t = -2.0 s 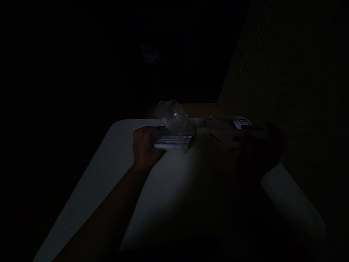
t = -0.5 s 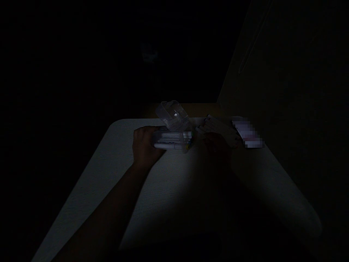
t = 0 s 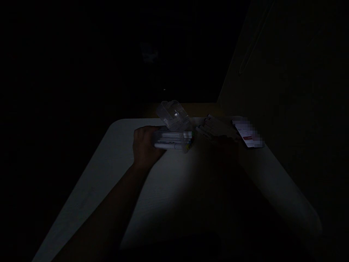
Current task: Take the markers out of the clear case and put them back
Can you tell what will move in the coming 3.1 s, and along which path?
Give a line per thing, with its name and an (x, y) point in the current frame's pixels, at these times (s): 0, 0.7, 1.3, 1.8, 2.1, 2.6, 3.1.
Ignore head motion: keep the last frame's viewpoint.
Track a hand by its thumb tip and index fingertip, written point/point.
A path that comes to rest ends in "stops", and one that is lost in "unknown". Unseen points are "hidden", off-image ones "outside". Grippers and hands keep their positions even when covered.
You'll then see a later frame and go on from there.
white marker with pale blue cap: (215, 138) (217, 138) (216, 134) (200, 135) (190, 136) (184, 137) (179, 137)
right hand: (214, 144)/(214, 141) (216, 137)/(216, 129) (234, 134)/(246, 123) (216, 137)/(221, 125) (212, 138)/(210, 128) (206, 144)/(201, 132) (197, 153)/(191, 134)

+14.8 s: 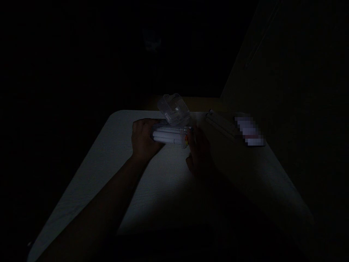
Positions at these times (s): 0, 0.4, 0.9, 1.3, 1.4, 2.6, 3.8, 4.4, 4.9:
white marker: hidden (222, 124) (220, 124) (211, 135) (209, 136) (215, 129) (208, 129) (197, 130) (186, 130)
right hand: (191, 155)/(186, 129) (207, 134)/(213, 124) (208, 135)/(212, 128) (204, 136)/(207, 128) (202, 137)/(204, 130) (225, 132)/(229, 123) (220, 131)/(224, 124) (213, 136)/(211, 126) (195, 145)/(205, 121)

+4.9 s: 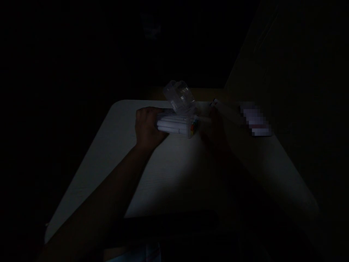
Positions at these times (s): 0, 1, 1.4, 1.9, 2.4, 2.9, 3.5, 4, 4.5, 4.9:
white marker: hidden (223, 116) (224, 116) (220, 120) (216, 123) (217, 122) (231, 119) (217, 119) (204, 118) (192, 119)
right hand: (199, 132)/(211, 107) (203, 130)/(207, 113) (216, 124)/(220, 116) unknown

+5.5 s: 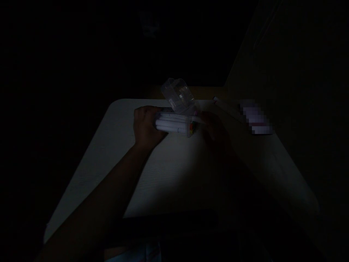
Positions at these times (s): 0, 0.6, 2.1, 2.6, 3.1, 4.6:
white marker: (183, 117) (176, 117) hidden hidden hidden hidden
white marker: (227, 111) (227, 111) (228, 110) (217, 117) (236, 116) (181, 114)
right hand: (202, 131)/(196, 114) (191, 141)/(194, 112) (227, 125)/(236, 113) (227, 124)/(223, 119) (265, 111)/(271, 95) (195, 134)/(204, 107)

